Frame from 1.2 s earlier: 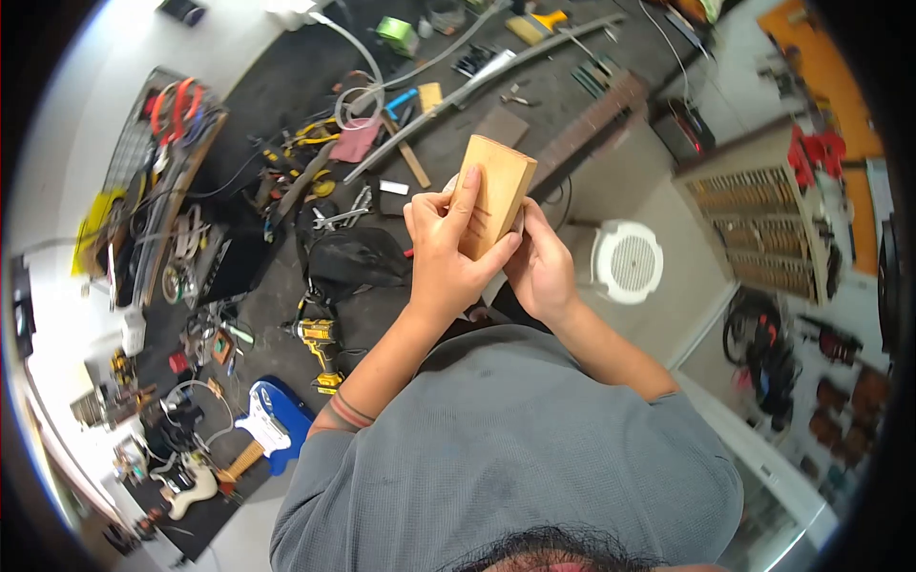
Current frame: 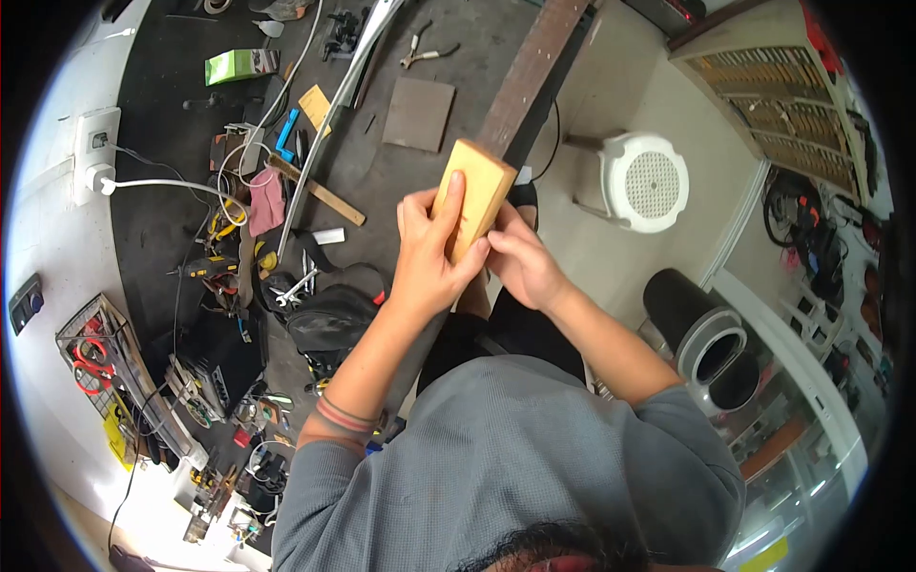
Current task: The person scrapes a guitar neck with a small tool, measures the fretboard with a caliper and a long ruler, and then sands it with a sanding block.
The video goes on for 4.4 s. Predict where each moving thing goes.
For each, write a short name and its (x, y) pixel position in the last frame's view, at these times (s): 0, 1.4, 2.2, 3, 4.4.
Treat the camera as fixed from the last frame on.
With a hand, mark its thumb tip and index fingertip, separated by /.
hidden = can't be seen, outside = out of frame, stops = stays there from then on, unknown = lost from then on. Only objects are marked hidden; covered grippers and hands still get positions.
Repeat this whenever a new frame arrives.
light wooden sanding block: (474, 197) (463, 163) hidden (424, 255) (489, 112)
left hand: (482, 244)/(454, 173) (485, 193)/(471, 181) (519, 137)/(501, 128) (444, 282)/(433, 253) (510, 144)/(508, 124)
right hand: (491, 232)/(468, 201) (474, 176)/(461, 146) (506, 120)/(494, 84) (432, 280)/(415, 246) (510, 135)/(493, 103)

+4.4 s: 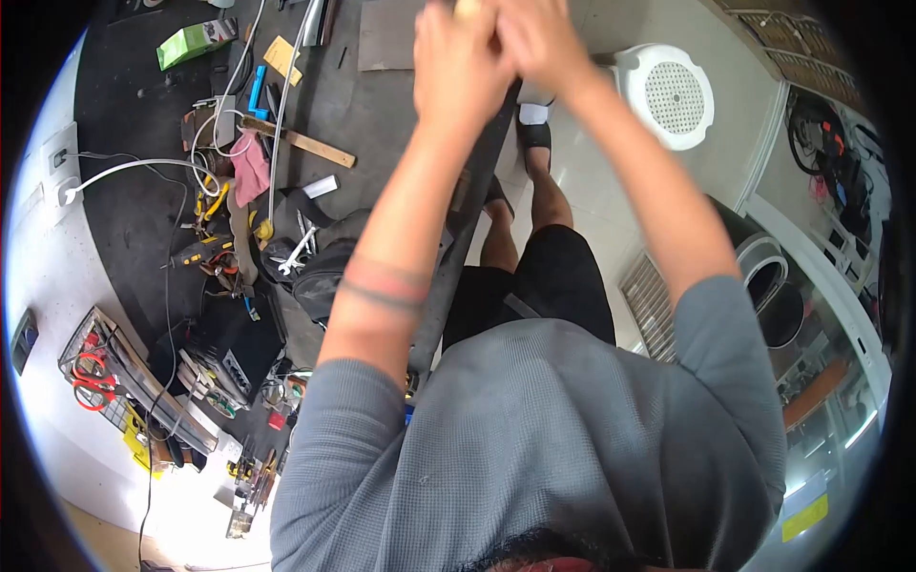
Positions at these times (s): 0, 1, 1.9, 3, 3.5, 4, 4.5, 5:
light wooden sanding block: (469, 9) (428, 175) (428, 183) hidden hidden outside outside outside
left hand: (503, 39)/(496, 17) (462, 212)/(448, 178) (463, 222)/(447, 182) outside outside outside outside outside
right hand: (501, 30)/(474, 0) (453, 207)/(420, 160) (451, 213)/(422, 165) unknown

